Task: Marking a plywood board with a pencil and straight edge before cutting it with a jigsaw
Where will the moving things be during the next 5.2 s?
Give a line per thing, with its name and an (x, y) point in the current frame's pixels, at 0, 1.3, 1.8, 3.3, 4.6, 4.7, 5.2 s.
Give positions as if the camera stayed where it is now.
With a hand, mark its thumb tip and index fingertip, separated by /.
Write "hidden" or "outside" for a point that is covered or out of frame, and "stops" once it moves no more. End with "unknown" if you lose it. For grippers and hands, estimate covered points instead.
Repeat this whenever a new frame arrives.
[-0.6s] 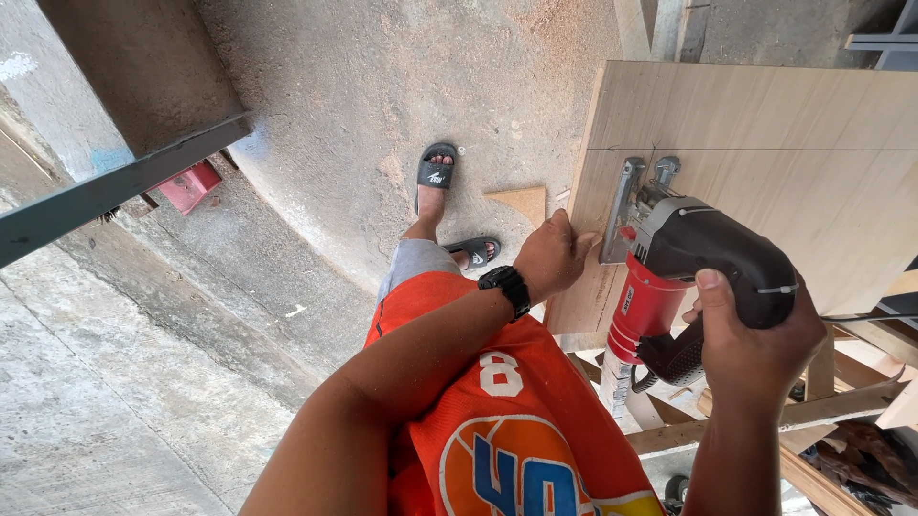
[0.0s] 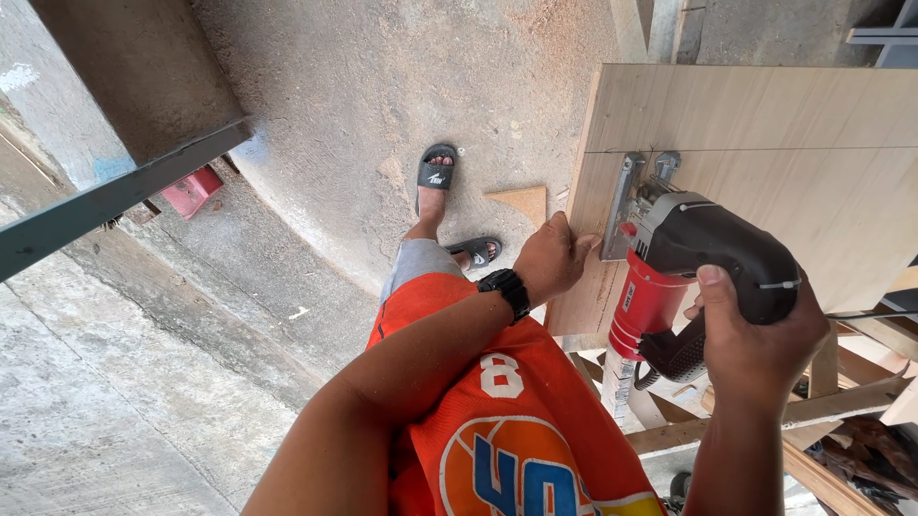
red and black jigsaw: (684, 268) (691, 252) (693, 246) (696, 233) (716, 255) (715, 257) (724, 306)
left hand: (597, 235)/(572, 239) (600, 234)/(573, 236) (600, 235)/(573, 237) (598, 235)/(573, 236) (597, 179)/(573, 191) stops
right hand: (709, 264)/(732, 248) (720, 248)/(737, 238) (721, 243)/(740, 233) (727, 233)/(745, 220) (716, 234)/(768, 195) (719, 235)/(769, 196) (728, 297)/(785, 255)

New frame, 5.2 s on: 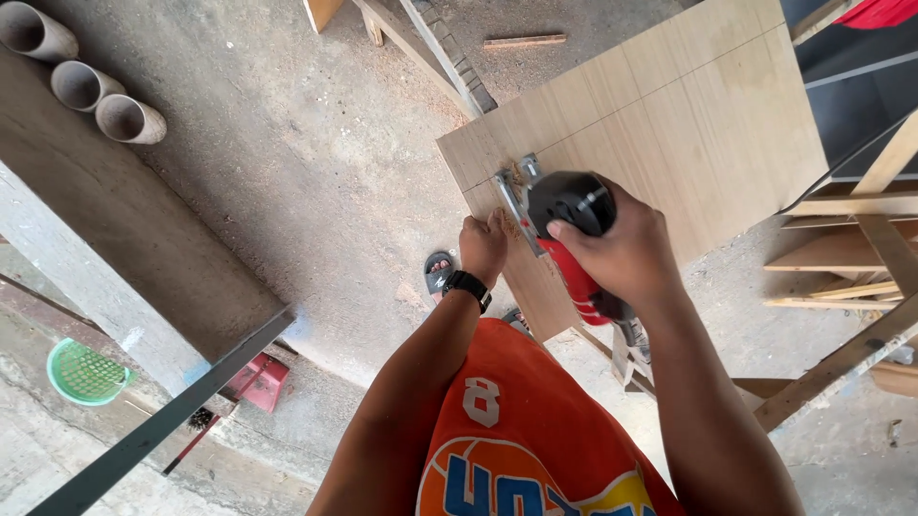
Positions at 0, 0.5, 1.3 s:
red and black jigsaw: (569, 234) (692, 377) (718, 444)
left hand: (495, 209)/(488, 227) (493, 217)/(480, 241) (522, 229)/(524, 210)
right hand: (557, 225)/(586, 180) (691, 387)/(729, 340) (710, 447)/(745, 404)

